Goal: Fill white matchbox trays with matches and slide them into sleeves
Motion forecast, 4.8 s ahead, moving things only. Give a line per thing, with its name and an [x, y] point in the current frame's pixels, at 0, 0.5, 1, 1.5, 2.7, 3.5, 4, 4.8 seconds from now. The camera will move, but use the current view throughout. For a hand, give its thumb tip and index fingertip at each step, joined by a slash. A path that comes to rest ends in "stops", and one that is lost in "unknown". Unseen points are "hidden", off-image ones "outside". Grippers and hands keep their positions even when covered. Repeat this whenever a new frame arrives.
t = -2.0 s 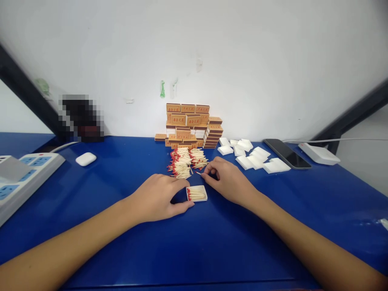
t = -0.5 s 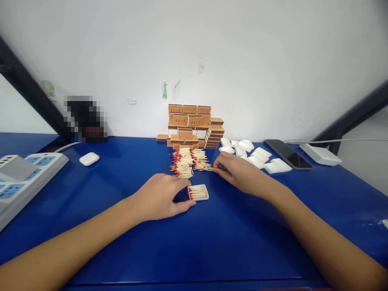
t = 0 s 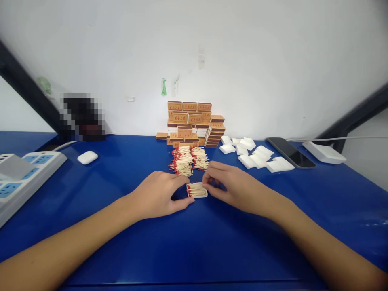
red-tipped match: hidden hidden hidden hidden hidden [206, 170] [199, 182] hidden
right hand: [207, 185]/[207, 188] [202, 188]/[201, 193] [197, 192]/[198, 194] [201, 191]/[203, 194] [200, 191]/[203, 192] [215, 168]/[214, 170] [207, 181]/[208, 185] [203, 168]/[205, 165]

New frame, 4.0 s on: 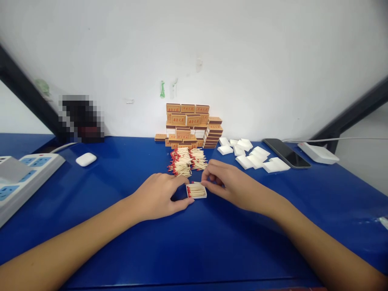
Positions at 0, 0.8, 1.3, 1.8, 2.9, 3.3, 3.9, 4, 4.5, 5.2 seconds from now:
right hand: [206, 182]/[206, 185] [202, 169]/[203, 165] [203, 169]/[206, 170] [206, 168]/[207, 171] [205, 173]/[207, 173] [205, 172]/[209, 175] [209, 173]/[214, 176] [209, 171]/[211, 174] [214, 168]/[211, 172] [208, 170]/[208, 174]

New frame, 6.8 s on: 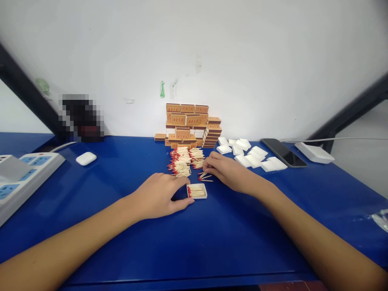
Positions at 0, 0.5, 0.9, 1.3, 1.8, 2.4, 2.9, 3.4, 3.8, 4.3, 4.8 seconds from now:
small bunch of red-tipped matches: [205, 176] [204, 180] [206, 179] [206, 179] [206, 180] [199, 188] [197, 189] hidden hidden hidden hidden
red-tipped match: hidden hidden hidden hidden hidden hidden hidden [207, 181] [203, 182] [196, 189] hidden
right hand: [207, 167]/[207, 174] [207, 180]/[210, 181] [207, 179]/[214, 181] [208, 179]/[215, 183] [209, 180]/[218, 186] [204, 188]/[210, 192] [203, 188]/[204, 192] [211, 179]/[217, 184] [208, 179]/[213, 185] [201, 190]/[203, 193] [215, 167]/[218, 168]

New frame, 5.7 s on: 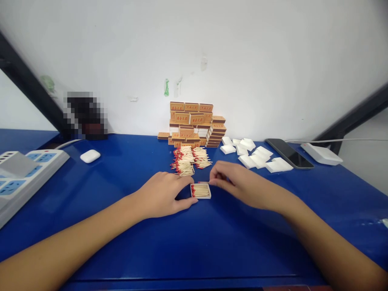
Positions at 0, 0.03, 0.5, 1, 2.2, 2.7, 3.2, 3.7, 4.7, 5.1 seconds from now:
bunch of red-tipped matches: hidden hidden hidden [206, 168] [210, 176] stops
right hand: [213, 178]/[215, 184] [211, 181]/[214, 186] [206, 182]/[208, 187] [209, 167]/[208, 169] [213, 172]/[218, 177] [215, 174]/[220, 180] [216, 175]/[221, 179] [216, 176]/[219, 180] [215, 176]/[217, 177] [218, 174]/[218, 177]

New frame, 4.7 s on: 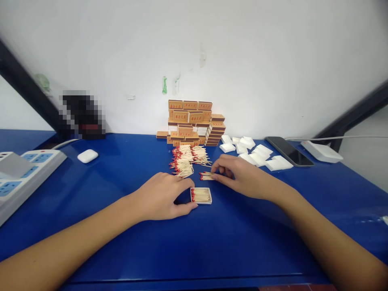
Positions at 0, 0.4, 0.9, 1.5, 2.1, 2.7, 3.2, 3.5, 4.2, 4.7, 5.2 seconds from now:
bunch of red-tipped matches: [207, 176] [207, 175] [207, 177] [207, 177] [206, 177] [208, 178] [209, 179] [209, 179] [209, 180] [210, 180] [201, 193]
right hand: [214, 175]/[217, 176] [218, 172]/[218, 176] [215, 170]/[216, 173] [215, 171]/[216, 176] [206, 176]/[210, 177] [208, 177]/[216, 180] [209, 179]/[217, 182] [209, 180]/[216, 182] [211, 181]/[217, 183] [212, 183]/[219, 185] [203, 192]/[209, 195]

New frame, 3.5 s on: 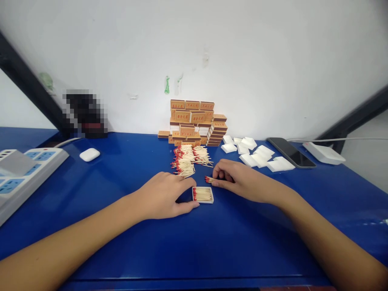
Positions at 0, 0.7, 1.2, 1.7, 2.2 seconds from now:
bunch of red-tipped matches: [210, 179] [211, 181] [211, 181] [203, 193] [203, 194]
right hand: [211, 180]/[218, 183] [212, 181]/[219, 184] [214, 183]/[220, 185] [205, 192]/[211, 195] [204, 193]/[210, 196]

